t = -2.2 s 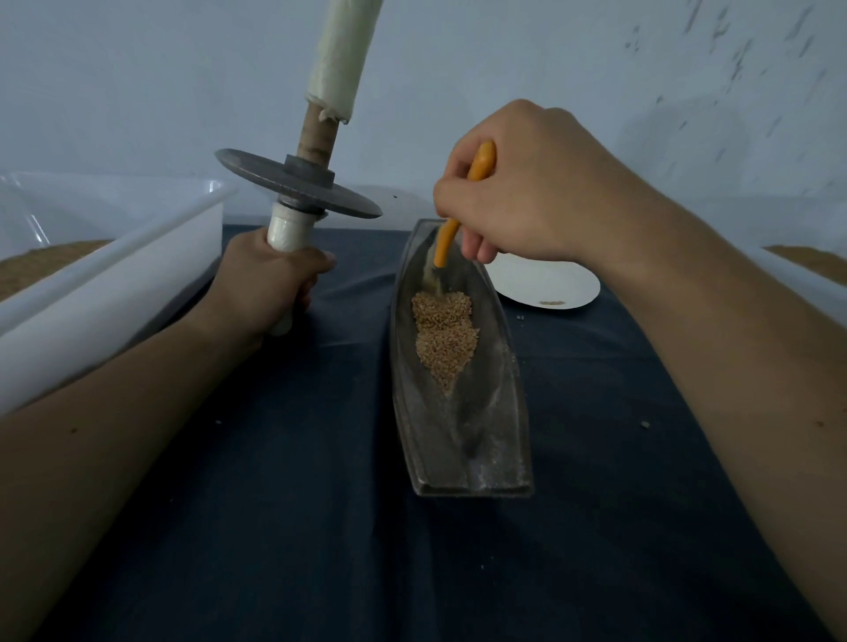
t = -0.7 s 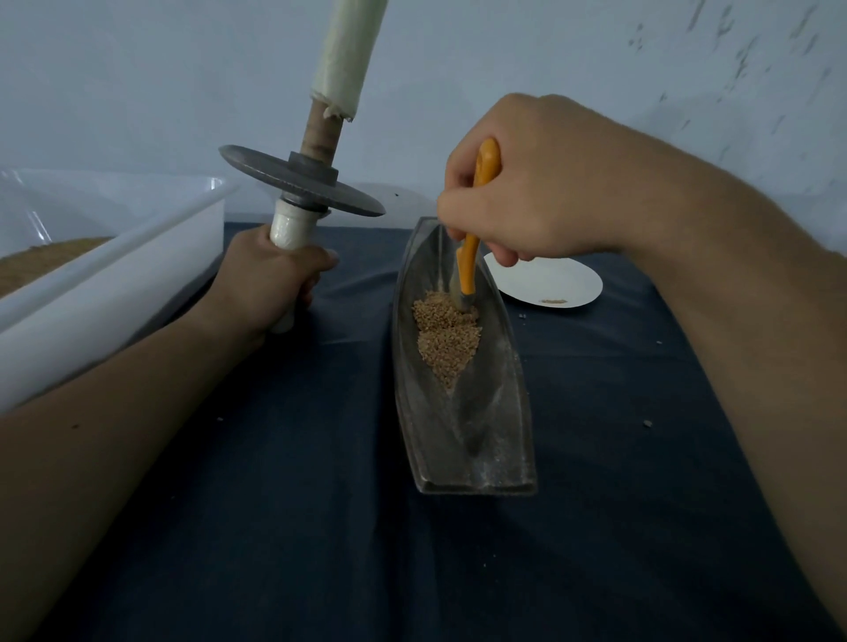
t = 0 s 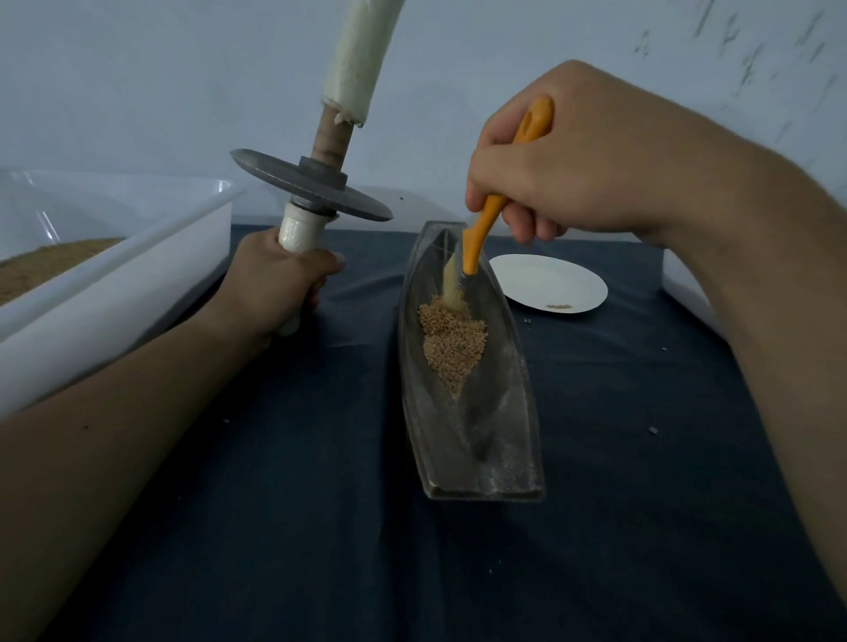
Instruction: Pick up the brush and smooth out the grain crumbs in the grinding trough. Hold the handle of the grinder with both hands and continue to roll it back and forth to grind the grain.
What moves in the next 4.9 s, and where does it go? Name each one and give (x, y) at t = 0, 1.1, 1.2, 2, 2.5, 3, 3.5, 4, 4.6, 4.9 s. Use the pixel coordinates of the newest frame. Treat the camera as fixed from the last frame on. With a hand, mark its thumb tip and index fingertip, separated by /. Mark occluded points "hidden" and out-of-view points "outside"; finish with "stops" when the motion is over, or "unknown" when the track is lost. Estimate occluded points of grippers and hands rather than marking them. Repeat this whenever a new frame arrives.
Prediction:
orange-handled brush: (492, 209) (554, 136) (572, 159) (577, 309) (578, 313) (575, 320) stops
metal grinding wheel with white-wrapped handles: (314, 185) (315, 188) (316, 186) (321, 190) (322, 189) (322, 190) (332, 198) (392, 213) (462, 298) (460, 290)
left hand: (340, 255)/(319, 264) (339, 255)/(320, 263) (340, 256)/(320, 266) (344, 258)/(322, 268) (346, 258)/(324, 269) (346, 258)/(326, 266) (351, 261)/(329, 272) (350, 252)/(336, 255) (379, 305)/(379, 293) (376, 292)/(374, 283)
right hand: (483, 178)/(480, 216) (564, 91)/(541, 125) (582, 155)/(563, 173) (572, 333)/(549, 294) (558, 343)/(547, 301) (593, 289)/(581, 283) (592, 307)/(575, 299) (589, 248)/(570, 77) (547, 325)/(548, 313) (533, 317)/(532, 309)

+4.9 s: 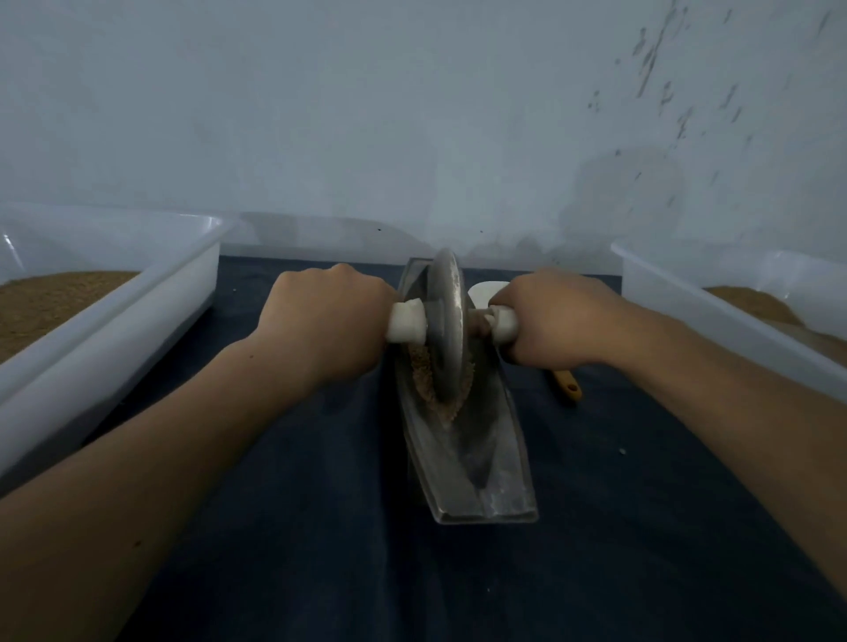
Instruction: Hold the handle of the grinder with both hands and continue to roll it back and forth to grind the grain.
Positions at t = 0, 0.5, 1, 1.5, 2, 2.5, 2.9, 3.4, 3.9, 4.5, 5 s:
metal grinding wheel with white-wrapped handles: (447, 326) (440, 297) (442, 282) (443, 343) (438, 318) (434, 298) (459, 352) (450, 308) (450, 332) (452, 353) (444, 315)
left hand: (369, 328)/(367, 320) (382, 300)/(376, 290) (384, 287)/(385, 275) (370, 363)/(372, 350) (383, 337)/(376, 320) (383, 320)/(376, 307) (372, 381)/(365, 364) (392, 308)/(391, 297) (369, 334)/(361, 322) (346, 378)/(345, 347) (364, 319)/(362, 309)
right hand: (513, 349)/(513, 343) (498, 321)/(498, 315) (495, 308)/(497, 306) (518, 364)/(520, 352) (501, 342)/(507, 337) (496, 331)/(501, 319) (531, 394)/(537, 382) (492, 327)/(506, 323) (509, 340)/(520, 335) (530, 367)/(550, 351) (502, 319)/(512, 312)

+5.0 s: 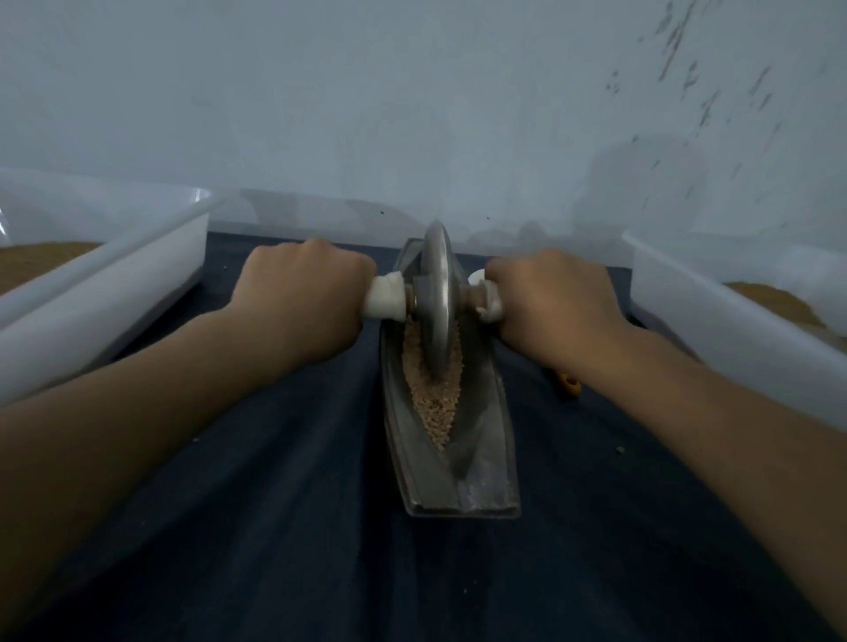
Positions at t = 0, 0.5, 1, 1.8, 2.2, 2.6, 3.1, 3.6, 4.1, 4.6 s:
metal grinding wheel with white-wrapped handles: (438, 299) (438, 290) (460, 346) (448, 332) (433, 309) (439, 300) (459, 343) (450, 302) (439, 282) (441, 330)
left hand: (353, 300)/(351, 290) (356, 284)/(353, 276) (318, 345)/(316, 317) (328, 336)/(324, 317) (345, 309)/(337, 300) (349, 300)/(339, 293) (333, 342)/(341, 315) (369, 292)/(365, 281) (378, 289)/(363, 273) (340, 341)/(330, 319)
right hand: (500, 306)/(510, 299) (497, 300)/(508, 297) (532, 376)/(552, 354) (526, 346)/(548, 334) (505, 319)/(523, 307) (507, 313)/(524, 308) (532, 356)/(552, 350) (504, 320)/(524, 317) (494, 299)/(514, 298) (524, 341)/(545, 339)

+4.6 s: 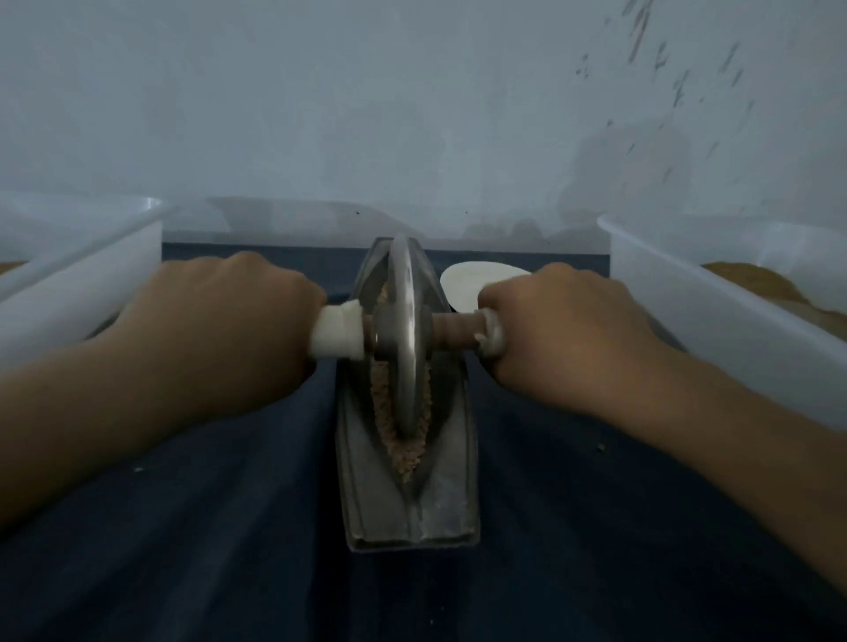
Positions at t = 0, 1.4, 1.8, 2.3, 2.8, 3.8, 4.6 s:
metal grinding wheel with white-wrapped handles: (406, 332) (411, 326) (411, 328) (401, 278) (406, 305) (398, 309) (411, 351)
left hand: (300, 351)/(289, 328) (316, 336)/(304, 320) (311, 336)/(295, 324) (332, 281)/(323, 276) (325, 298)/(313, 295) (317, 319)/(299, 311) (292, 368)/(270, 345)
right hand: (494, 339)/(515, 335) (482, 329)/(496, 325) (495, 340)/(519, 335) (465, 293)/(479, 289) (477, 319)/(499, 318) (481, 311)/(497, 305) (504, 359)/(531, 353)

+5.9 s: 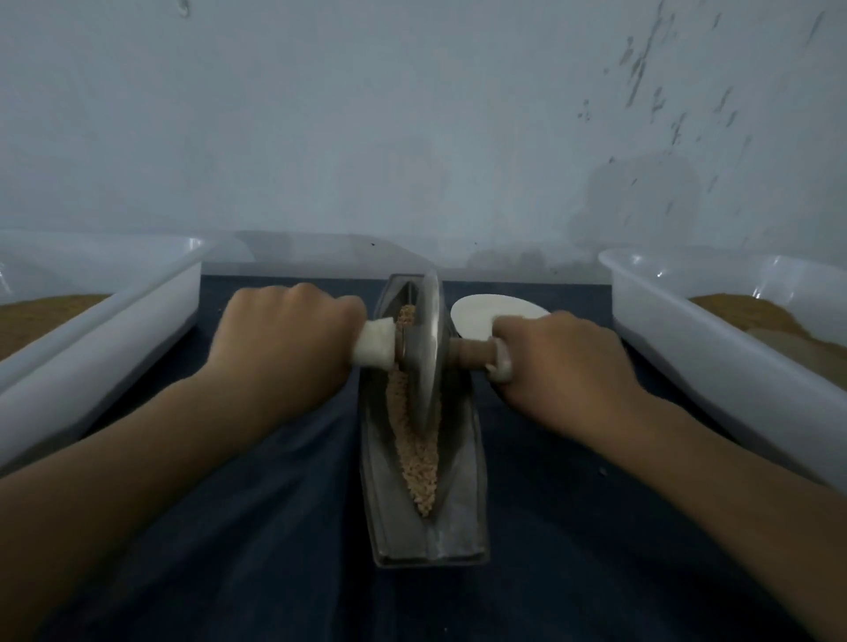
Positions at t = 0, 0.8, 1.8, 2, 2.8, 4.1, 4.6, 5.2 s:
metal grinding wheel with white-wrapped handles: (429, 349) (433, 382) (413, 319) (411, 330) (427, 355) (430, 324) (417, 324) (418, 357)
left hand: (338, 349)/(329, 340) (314, 381)/(303, 362) (350, 316)/(341, 317) (348, 336)/(334, 335) (331, 364)/(324, 348) (357, 309)/(357, 308) (344, 320)/(341, 319) (333, 355)/(329, 347)
right hand: (495, 368)/(519, 367) (518, 401)/(533, 385) (484, 325)/(495, 325) (490, 341)/(504, 339) (496, 368)/(527, 372) (484, 341)/(504, 340) (482, 324)/(487, 322) (494, 352)/(508, 348)

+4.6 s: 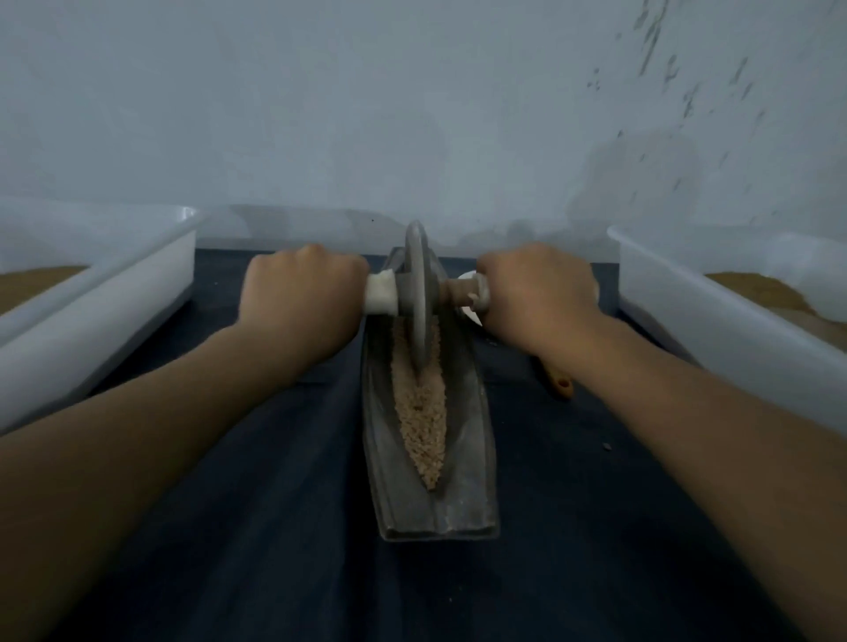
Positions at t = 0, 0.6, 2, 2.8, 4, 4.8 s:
metal grinding wheel with white-wrapped handles: (420, 294) (421, 328) (441, 352) (428, 339) (438, 354) (430, 354)
left hand: (344, 289)/(341, 289) (333, 325)/(329, 315) (315, 353)/(321, 329) (316, 348)/(314, 331) (307, 361)/(307, 337) (313, 361)/(309, 342)
right hand: (487, 295)/(492, 293) (499, 324)/(515, 318) (510, 359)/(536, 361) (508, 345)/(529, 338) (528, 361)/(539, 354) (520, 352)/(550, 352)

